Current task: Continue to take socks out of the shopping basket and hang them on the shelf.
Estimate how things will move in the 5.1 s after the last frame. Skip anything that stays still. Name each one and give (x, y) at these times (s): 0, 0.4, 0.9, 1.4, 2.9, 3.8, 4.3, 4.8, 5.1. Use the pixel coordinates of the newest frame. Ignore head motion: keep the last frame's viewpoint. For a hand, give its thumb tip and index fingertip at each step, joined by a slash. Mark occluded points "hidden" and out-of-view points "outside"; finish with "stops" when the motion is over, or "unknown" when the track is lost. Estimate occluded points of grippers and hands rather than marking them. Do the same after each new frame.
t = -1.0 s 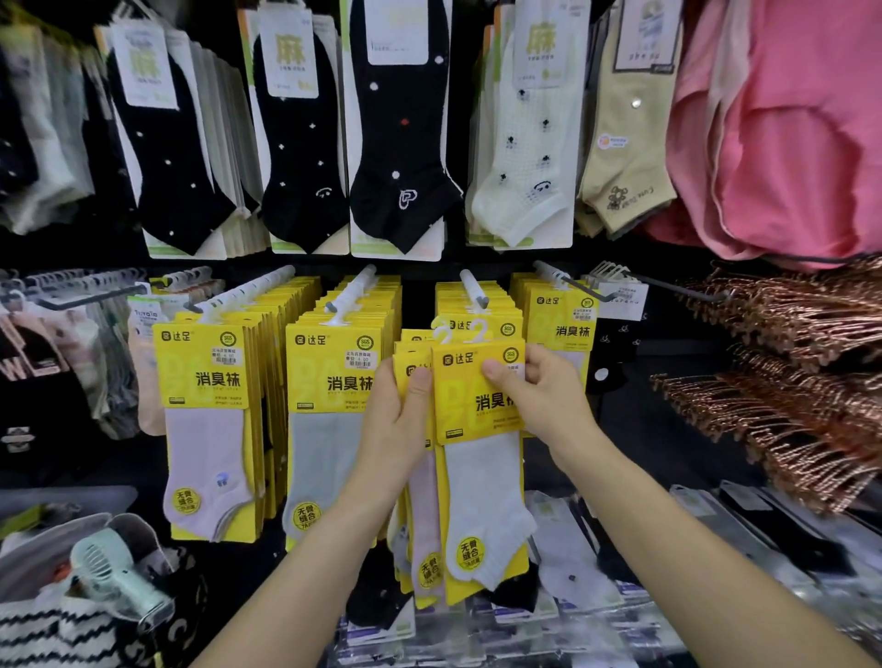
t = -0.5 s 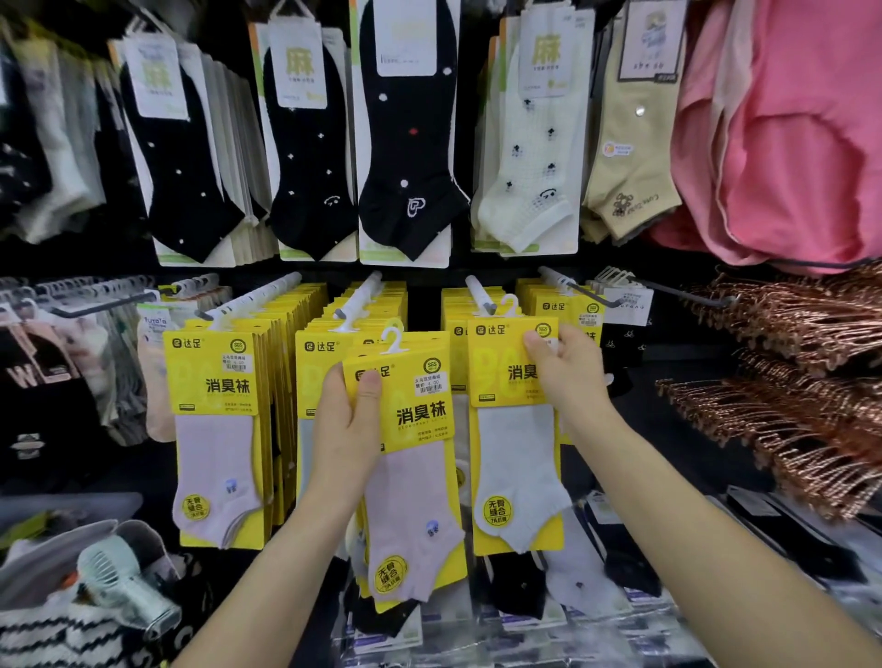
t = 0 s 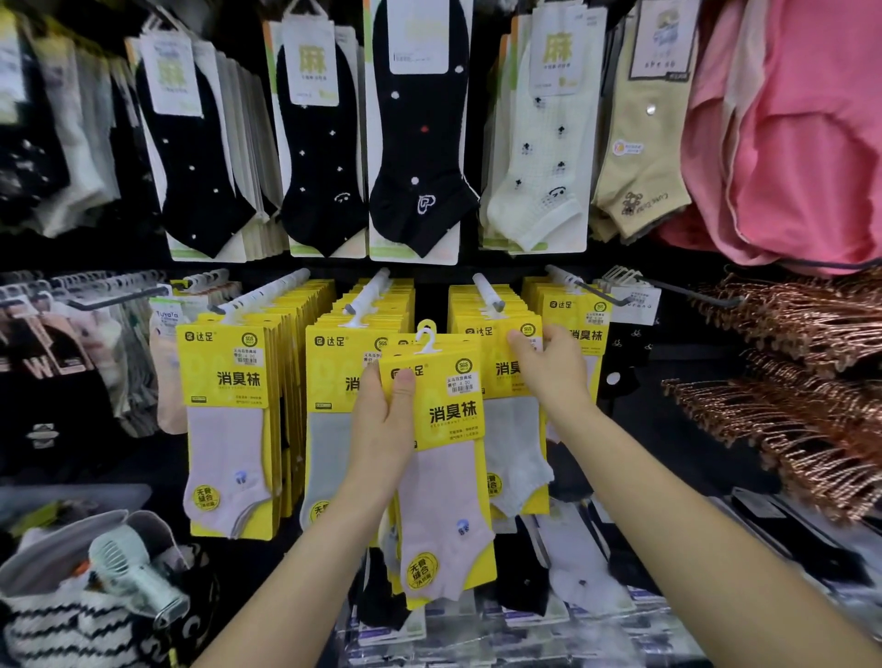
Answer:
lilac socks on yellow card: (438, 471) (480, 467) (522, 447) (504, 427) hidden hidden hidden hidden hidden
gray socks on yellow card: hidden hidden (424, 468) (424, 468) (503, 427) hidden hidden hidden hidden
cream socks on yellow card: hidden hidden hidden hidden (418, 456) (503, 452) (510, 437) (498, 419) (500, 418)
left hand: (404, 364)/(415, 358) (447, 363)/(450, 351) (390, 371)/(405, 371) (392, 367)/(408, 365) (384, 367)/(393, 363) (485, 367)/(500, 359) (471, 354)/(472, 351) (489, 348)/(473, 314) (450, 314)/(471, 307)
right hand: (516, 329)/(531, 336) (483, 361)/(502, 358) (545, 343)/(543, 349) (518, 332)/(525, 349) (520, 332)/(533, 348) (521, 326)/(520, 334) (506, 299)/(506, 313) (510, 348)/(509, 330) (540, 321)/(502, 326)

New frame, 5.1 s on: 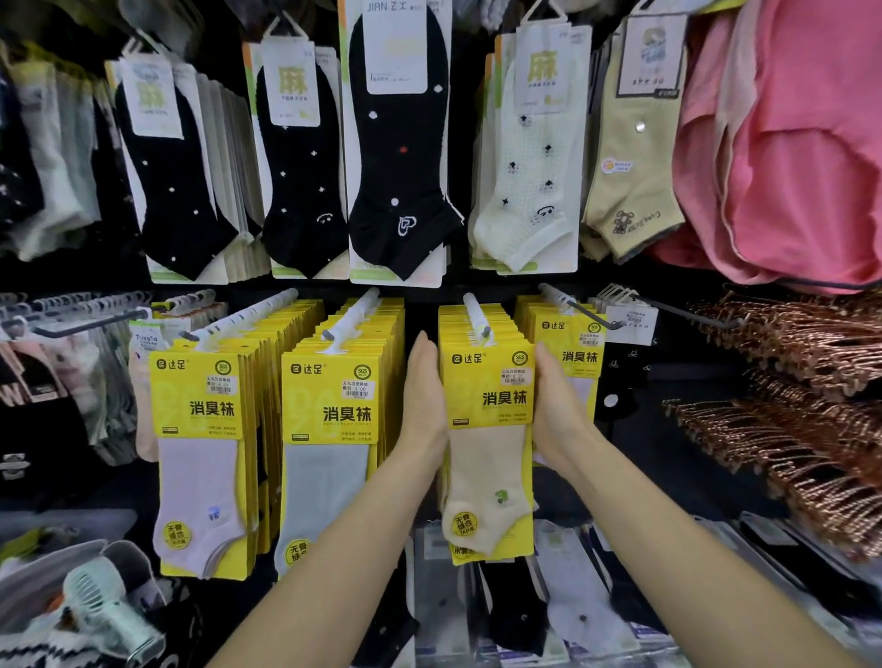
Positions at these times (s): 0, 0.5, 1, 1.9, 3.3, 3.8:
left hand: (435, 338)/(458, 330) (435, 356)/(478, 365) (428, 368)/(482, 387) (294, 391)/(315, 375) (313, 476)/(315, 451) (153, 418)/(184, 405)
right hand: (529, 345)/(491, 349) (539, 346)/(485, 361) (536, 364)/(483, 373) (350, 406)/(396, 381) (346, 509)/(365, 461) (230, 473)/(277, 419)

